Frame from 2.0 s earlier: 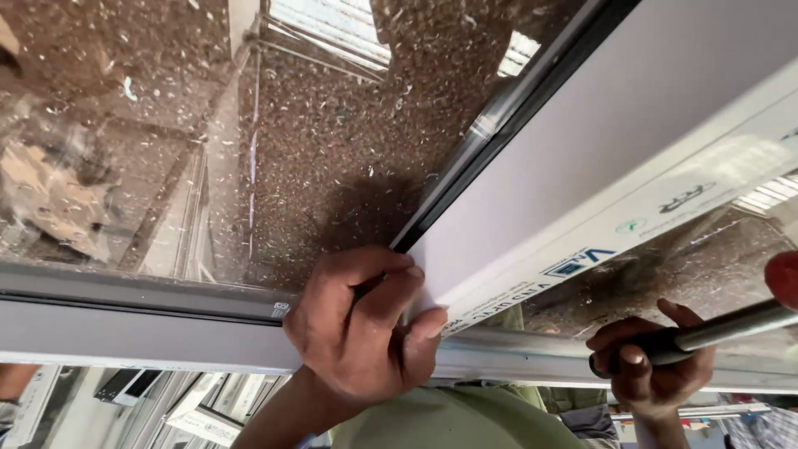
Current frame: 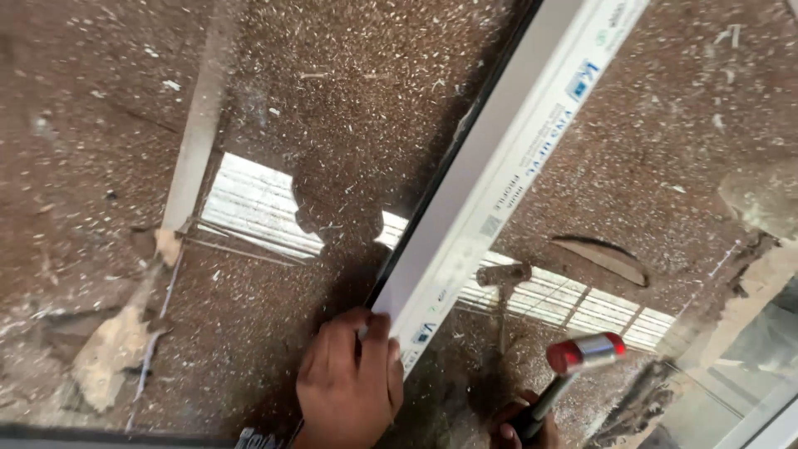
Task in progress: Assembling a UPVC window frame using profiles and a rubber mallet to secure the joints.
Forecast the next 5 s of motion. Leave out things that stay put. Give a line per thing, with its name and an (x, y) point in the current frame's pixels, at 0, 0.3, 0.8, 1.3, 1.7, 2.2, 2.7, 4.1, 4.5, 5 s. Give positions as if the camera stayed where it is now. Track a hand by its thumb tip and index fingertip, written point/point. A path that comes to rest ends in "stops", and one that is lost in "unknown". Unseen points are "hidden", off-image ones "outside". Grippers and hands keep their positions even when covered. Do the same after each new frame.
red-tipped mallet with black grip: (551, 393) (604, 411) (705, 409) (699, 366) (713, 413) outside outside stops
left hand: (392, 339)/(381, 313) (383, 398)/(359, 356) outside outside outside outside outside (361, 351)/(434, 343) (373, 333)/(421, 314) outside
right hand: (518, 429)/(535, 400) outside/(572, 435) (632, 439)/(653, 394) (638, 395)/(645, 339) (649, 448)/(682, 356) outside/(679, 433) outside outside outside outside

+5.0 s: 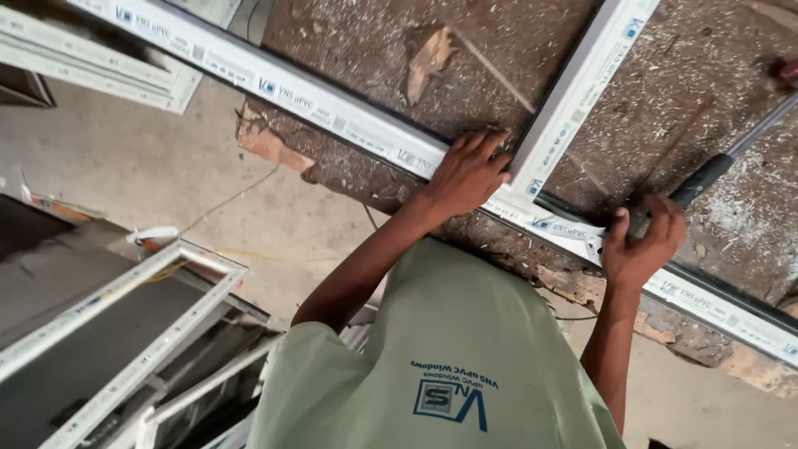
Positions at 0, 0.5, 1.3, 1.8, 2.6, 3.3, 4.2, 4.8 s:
red-tipped mallet with black grip: (744, 142) (744, 142) (744, 142) (744, 142) (744, 142) (749, 130) outside outside
left hand: (504, 180)/(505, 156) (424, 169)/(426, 130) (473, 210)/(457, 160) (528, 220)/(503, 166) (541, 201)/(519, 149) (536, 199)/(518, 145) (601, 8)/outside (593, 22)/outside
right hand: (627, 213)/(643, 204) (619, 203)/(632, 197) (605, 198)/(629, 184) (598, 206)/(620, 188) (613, 211)/(636, 195) (647, 195)/(702, 179) outside unknown

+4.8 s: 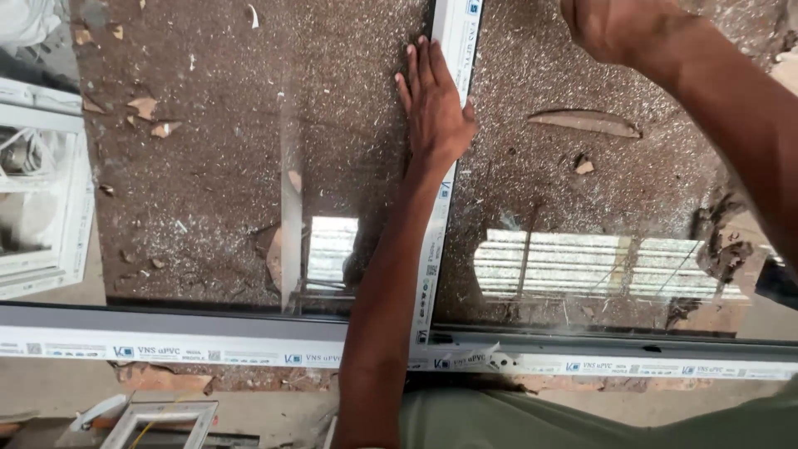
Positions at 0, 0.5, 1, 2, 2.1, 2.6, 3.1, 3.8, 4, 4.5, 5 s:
red-tipped mallet with black grip: outside outside outside (551, 46) (559, 44) (535, 61) (529, 116) (506, 147) (542, 132) (553, 181) (510, 147)
left hand: (463, 104)/(426, 42) (460, 88)/(427, 25) (453, 91)/(416, 27) (462, 137)/(421, 86) (454, 169)/(418, 121) (449, 188)/(419, 134) (446, 227)/(416, 184) (448, 217)/(417, 174) (452, 216)/(420, 174) (456, 171)/(412, 127) (440, 164)/(412, 129)

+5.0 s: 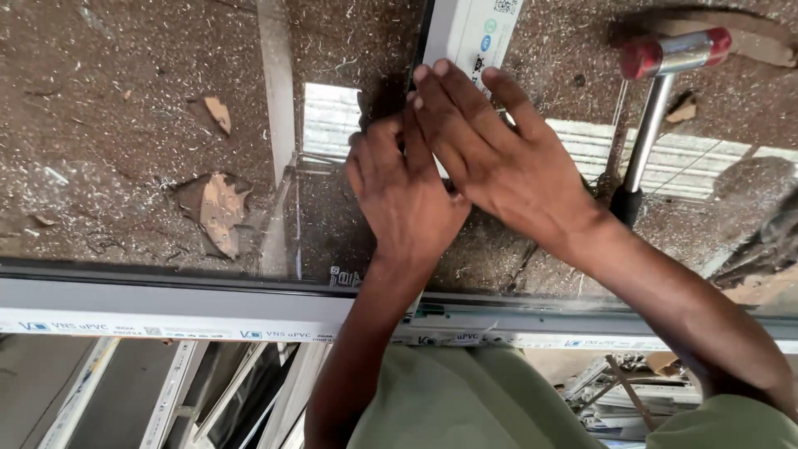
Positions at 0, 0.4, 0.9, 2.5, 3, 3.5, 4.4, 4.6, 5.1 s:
left hand: (453, 160)/(409, 106) (448, 174)/(403, 109) (457, 159)/(404, 106) (503, 123)/(461, 11) (506, 117)/(468, 8) (514, 104)/(450, 40) (520, 98)/(454, 28) (522, 96)/(453, 28) (524, 107)/(498, 28)
right hand: (466, 132)/(423, 99) (447, 124)/(418, 104) (446, 123)/(411, 108) (539, 78)/outside (550, 80)/outside outside (480, 67)/outside (491, 70)/outside (509, 101)/outside

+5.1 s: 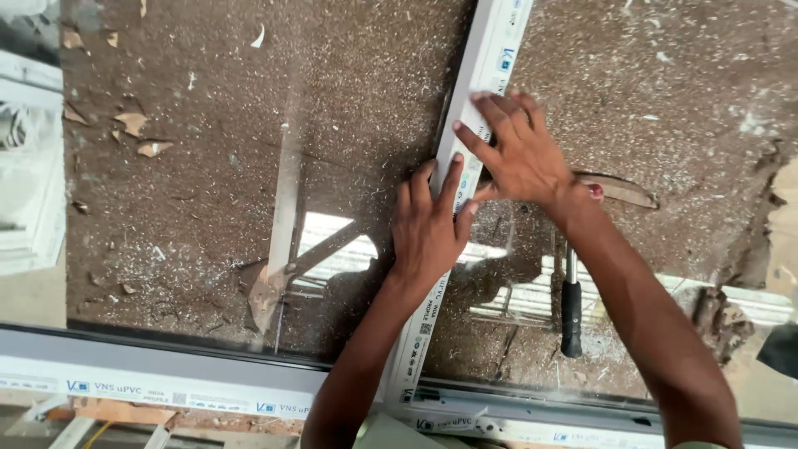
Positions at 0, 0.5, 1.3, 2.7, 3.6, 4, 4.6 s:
red-tipped mallet with black grip: (571, 269) (596, 208) (592, 226) (584, 232) stops
left hand: (473, 208)/(456, 161) (491, 258)/(462, 200) (479, 264)/(451, 205) (478, 261)/(430, 204) (457, 251)/(432, 194) (446, 231)/(420, 178) (444, 233)/(419, 183)
right hand: (468, 200)/(461, 124) (571, 290)/(636, 264) (614, 304)/(634, 289) (555, 393)/(596, 387) (525, 419)/(548, 413) (512, 406)/(530, 397) (514, 402)/(527, 388)

